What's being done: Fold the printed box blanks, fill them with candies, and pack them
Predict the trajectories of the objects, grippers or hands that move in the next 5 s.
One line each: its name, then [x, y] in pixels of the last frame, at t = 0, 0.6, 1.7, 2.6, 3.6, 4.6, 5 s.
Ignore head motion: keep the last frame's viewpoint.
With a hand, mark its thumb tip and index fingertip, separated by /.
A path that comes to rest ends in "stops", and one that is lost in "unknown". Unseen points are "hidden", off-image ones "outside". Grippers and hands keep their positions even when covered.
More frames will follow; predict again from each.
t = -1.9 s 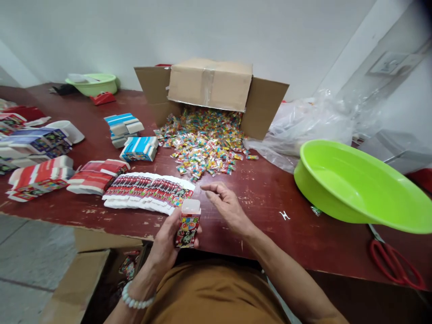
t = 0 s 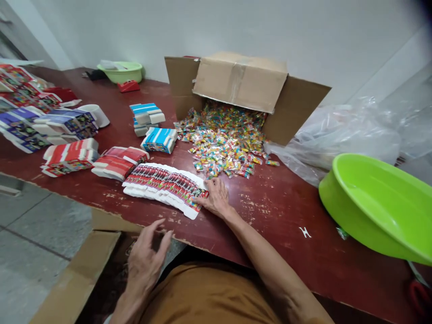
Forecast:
red printed candy box: [197, 200] [206, 216] [208, 214] [216, 224] [208, 221] [183, 234] [199, 222]
small wrapped candy: hidden hidden hidden hidden hidden [217, 178] [204, 202]
left hand: [174, 226]/[170, 215] [207, 217]/[204, 205] [225, 219]/[220, 217] [213, 209]/[208, 205] [208, 201]/[209, 193] [186, 240]/[190, 232] [202, 228]/[204, 209]
right hand: [195, 199]/[204, 183] [213, 195]/[211, 193] unknown

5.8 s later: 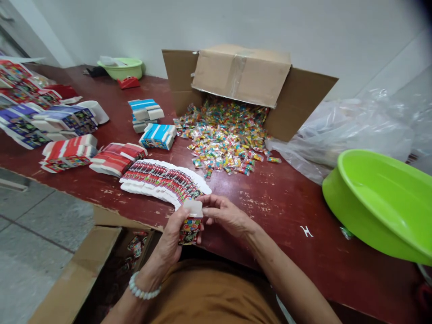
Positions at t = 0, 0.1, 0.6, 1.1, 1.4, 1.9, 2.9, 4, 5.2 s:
red printed candy box: [190, 225] [190, 225] [192, 229] [192, 229] [183, 235] hidden hidden hidden hidden
red printed candy box: [194, 193] [194, 193] [194, 193] [194, 193] [194, 193] [194, 202] [187, 219] [193, 222] [186, 253]
left hand: [192, 205]/[199, 210] [192, 206]/[197, 208] [193, 202]/[202, 212] [185, 201]/[205, 202] [188, 207]/[196, 204] [98, 253]/[96, 249] [210, 220]/[210, 222] [198, 210]/[195, 203] [188, 248]/[189, 238]
right hand: [199, 212]/[196, 203] [199, 212]/[196, 205] [198, 211]/[194, 212] [191, 213]/[195, 215] [189, 227]/[186, 223] [200, 197]/[211, 190] [201, 210]/[197, 203] [202, 205]/[203, 206] [208, 182]/[201, 175]

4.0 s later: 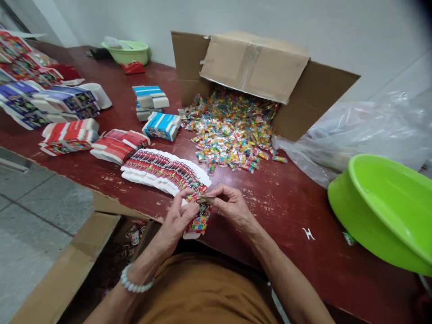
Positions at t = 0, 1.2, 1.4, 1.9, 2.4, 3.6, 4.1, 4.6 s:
red printed candy box: [198, 217] [189, 249] [168, 262] [184, 231] [186, 224] [189, 230] [138, 239] hidden
small wrapped candy: hidden hidden [220, 163] [193, 204] hidden hidden hidden hidden
left hand: [202, 204]/[199, 197] [190, 242]/[190, 232] [170, 265]/[170, 255] [194, 227]/[194, 212] [194, 211]/[197, 201] [186, 197]/[203, 198] [143, 214]/[151, 213] unknown
right hand: [206, 200]/[207, 201] [211, 177]/[205, 169] [222, 170]/[216, 167] [197, 201]/[194, 194] [198, 201]/[195, 205] [196, 214]/[196, 218] [190, 205]/[187, 196] [206, 186]/[212, 186]

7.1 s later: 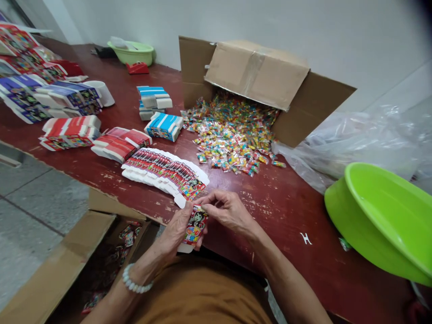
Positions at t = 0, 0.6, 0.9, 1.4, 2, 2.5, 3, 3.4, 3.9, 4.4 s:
red printed candy box: [194, 227] [168, 255] [151, 259] [181, 229] [179, 232] [181, 228] [177, 232] [169, 231] [136, 251] [81, 273]
small wrapped candy: hidden [214, 160] [210, 178] [185, 214] hidden hidden hidden hidden hidden hidden
left hand: [193, 200]/[210, 213] [171, 247]/[172, 245] [157, 263]/[158, 258] [187, 236]/[190, 218] [186, 214]/[194, 215] [177, 200]/[195, 203] [187, 207]/[191, 208] [171, 210]/[180, 205] [132, 223]/[146, 220] [94, 249]/[77, 247]
right hand: [201, 207]/[199, 208] [217, 163]/[211, 161] [211, 178]/[207, 173] [187, 208]/[184, 200] [185, 217]/[184, 214] [184, 212]/[188, 215] [183, 221]/[188, 220] [178, 231]/[181, 202] [138, 274]/[134, 225] [186, 195]/[201, 175]

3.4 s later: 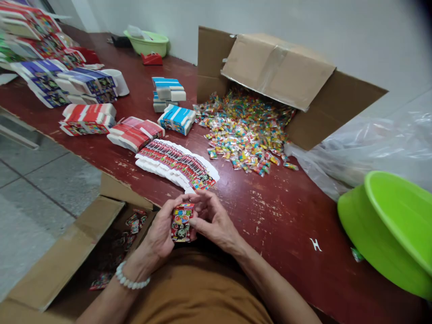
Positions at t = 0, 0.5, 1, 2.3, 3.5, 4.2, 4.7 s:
red printed candy box: [182, 222] [152, 238] [97, 253] hidden hidden hidden hidden
red printed candy box: [204, 182] [204, 182] [202, 187] [199, 202] [199, 223] stops
left hand: [184, 202]/[192, 198] [147, 211]/[159, 209] [108, 232]/[93, 228] [216, 212]/[213, 206] [199, 200]/[207, 217] [205, 201]/[211, 221] [203, 199]/[213, 212]
right hand: [190, 223]/[194, 196] [151, 260]/[149, 213] [197, 189]/[212, 170] [208, 199]/[203, 199] [206, 201]/[206, 207] [214, 202]/[211, 206] [208, 206]/[205, 211]

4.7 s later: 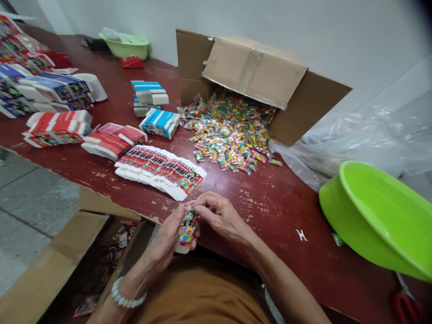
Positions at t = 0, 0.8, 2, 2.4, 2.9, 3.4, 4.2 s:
red printed candy box: [186, 229] [155, 265] [192, 239] [190, 236] [190, 239] [186, 240] [188, 244]
left hand: [187, 205]/[200, 217] [159, 264]/[164, 243] [194, 215]/[205, 213] [190, 209]/[198, 204] [194, 215]/[199, 205] [193, 213]/[199, 205] [193, 210]/[205, 204]
right hand: [192, 211]/[189, 217] [229, 184]/[224, 179] [201, 217]/[198, 223] [201, 212]/[200, 214] [198, 220]/[200, 221] [193, 229]/[192, 226] [193, 228]/[195, 231]

